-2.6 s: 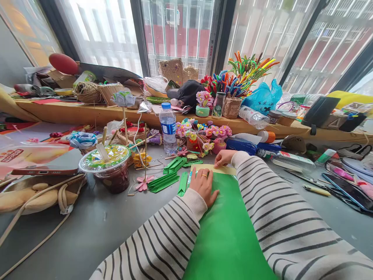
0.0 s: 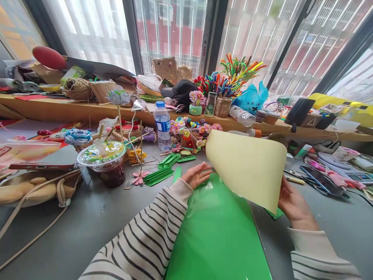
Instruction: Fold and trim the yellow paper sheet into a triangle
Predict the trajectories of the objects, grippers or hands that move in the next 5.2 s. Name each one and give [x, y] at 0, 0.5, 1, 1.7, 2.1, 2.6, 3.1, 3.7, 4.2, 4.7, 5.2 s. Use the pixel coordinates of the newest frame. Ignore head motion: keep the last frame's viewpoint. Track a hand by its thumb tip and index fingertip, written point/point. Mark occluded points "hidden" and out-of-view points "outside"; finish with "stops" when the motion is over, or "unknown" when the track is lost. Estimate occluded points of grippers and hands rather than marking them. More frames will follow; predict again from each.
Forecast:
yellow paper sheet: hidden [257, 195] [234, 214] [219, 228] [219, 222] [211, 216] [195, 226] [197, 233] [193, 217] [196, 219] [210, 218]
left hand: [205, 162]/[210, 165] [208, 171]/[213, 167] [192, 176]/[190, 179] [205, 238]/[201, 194] unknown

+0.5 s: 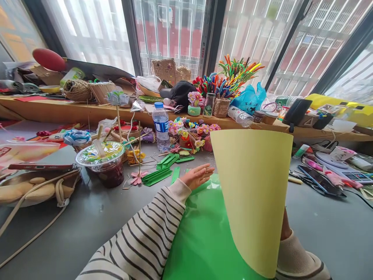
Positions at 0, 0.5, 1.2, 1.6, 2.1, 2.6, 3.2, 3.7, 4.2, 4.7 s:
yellow paper sheet: [254, 194] [232, 213] [217, 227] [216, 221] [209, 215] [193, 225] [195, 232] [191, 217] [194, 218] [208, 217]
left hand: [206, 171]/[212, 167] [190, 175]/[189, 178] [202, 237]/[199, 193] unknown

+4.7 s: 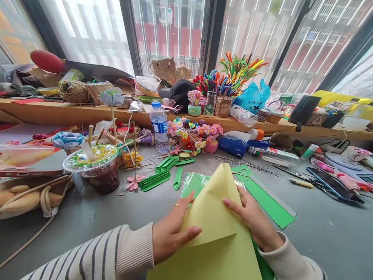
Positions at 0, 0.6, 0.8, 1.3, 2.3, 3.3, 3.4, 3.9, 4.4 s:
yellow paper sheet: [210, 229] [209, 233] [207, 230] [204, 232] [205, 233] [226, 232] [226, 231] [224, 232] [222, 234]
left hand: [198, 229]/[195, 195] [207, 189]/[216, 193] [210, 190]/[217, 192] [209, 190]/[207, 183] [209, 192]/[205, 183] [200, 179]/[202, 177] [200, 180]/[203, 176] [201, 180]/[200, 174] [201, 180]/[199, 174]
right hand: [228, 196]/[225, 184] [222, 212]/[217, 195] [221, 210]/[218, 195] [219, 214]/[224, 222] [221, 216]/[222, 221] [220, 197]/[227, 198] [220, 197]/[227, 199] [221, 196]/[224, 198] [220, 198]/[223, 198]

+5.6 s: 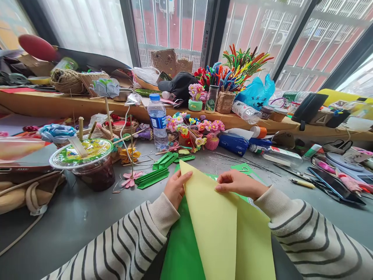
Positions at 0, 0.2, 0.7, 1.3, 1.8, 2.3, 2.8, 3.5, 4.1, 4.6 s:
yellow paper sheet: [223, 228] [228, 224] [236, 218] [241, 220] [242, 220] [238, 221] [239, 221] [232, 195] [239, 203] [245, 207]
left hand: [194, 173]/[194, 170] [193, 171]/[191, 166] [197, 167]/[191, 160] [198, 169]/[190, 159] [198, 170]/[190, 159] [198, 172]/[189, 162] [199, 174]/[189, 163] [194, 170]/[189, 157] [187, 170]/[186, 166] [186, 174]/[187, 169]
right hand: [216, 189]/[219, 190] [219, 184]/[222, 184] [228, 181]/[230, 183] [235, 186]/[236, 189] [237, 188]/[239, 190] [229, 185]/[235, 192] [230, 185]/[236, 193] [240, 174]/[240, 178] [265, 180]/[259, 181] [277, 184]/[264, 180]

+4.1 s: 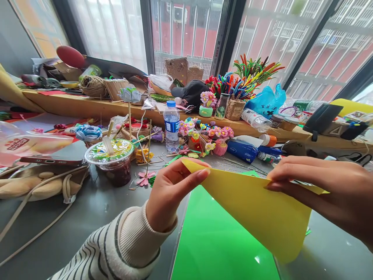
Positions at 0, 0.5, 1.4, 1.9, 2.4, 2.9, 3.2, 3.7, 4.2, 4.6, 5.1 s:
yellow paper sheet: [256, 204] [262, 208] [288, 166] [268, 139] [226, 167] stops
left hand: [209, 171]/[208, 168] [210, 175]/[210, 171] [217, 198]/[221, 201] [214, 183]/[220, 182] [219, 184]/[219, 182] [219, 186]/[219, 186] stops
right hand: [280, 185]/[274, 186] [292, 190]/[278, 186] [237, 188]/[238, 197] [254, 214]/[256, 210] [220, 207]/[214, 197] [221, 208]/[214, 205] [218, 213]/[214, 208] [218, 213]/[213, 210] [216, 220]/[213, 222] stops

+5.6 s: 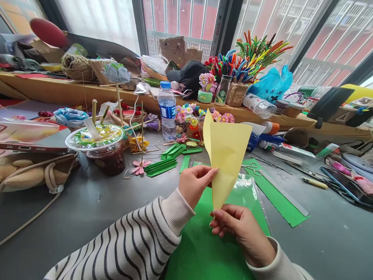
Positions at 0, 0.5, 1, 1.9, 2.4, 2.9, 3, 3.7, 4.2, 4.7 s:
yellow paper sheet: [226, 151] [225, 152] [225, 152] [237, 171] [248, 178] [248, 179] [249, 178] [253, 178] [251, 177] [232, 187]
left hand: [219, 170]/[219, 175] [219, 171]/[219, 175] [219, 170]/[219, 175] [226, 184]/[225, 188] [227, 208]/[222, 215] [225, 190]/[222, 192] [224, 175]/[221, 176] [222, 169]/[222, 170] [221, 169]/[220, 170] [207, 177]/[202, 180]
right hand: [215, 211]/[212, 219] [214, 211]/[212, 220] [214, 213]/[214, 223] [261, 182]/[243, 175] [257, 186]/[253, 174] [252, 191]/[253, 177] [251, 191]/[252, 178] [253, 192]/[255, 180] [253, 192]/[254, 179] [263, 175]/[253, 169]

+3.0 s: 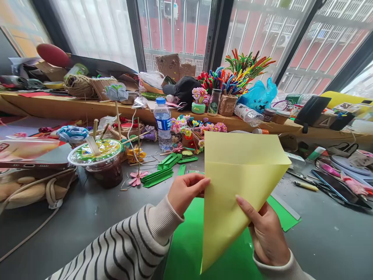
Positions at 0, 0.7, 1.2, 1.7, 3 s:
yellow paper sheet: [238, 184] [240, 184] [239, 184] [223, 194] [213, 203]
left hand: [214, 183]/[212, 184] [212, 177]/[213, 178] [211, 177]/[211, 179] [199, 186]/[196, 188] [192, 191]/[189, 194]
right hand: [240, 197]/[243, 184] [241, 198]/[244, 186] [240, 198]/[244, 185] [250, 181]/[242, 176] [248, 190]/[246, 190]

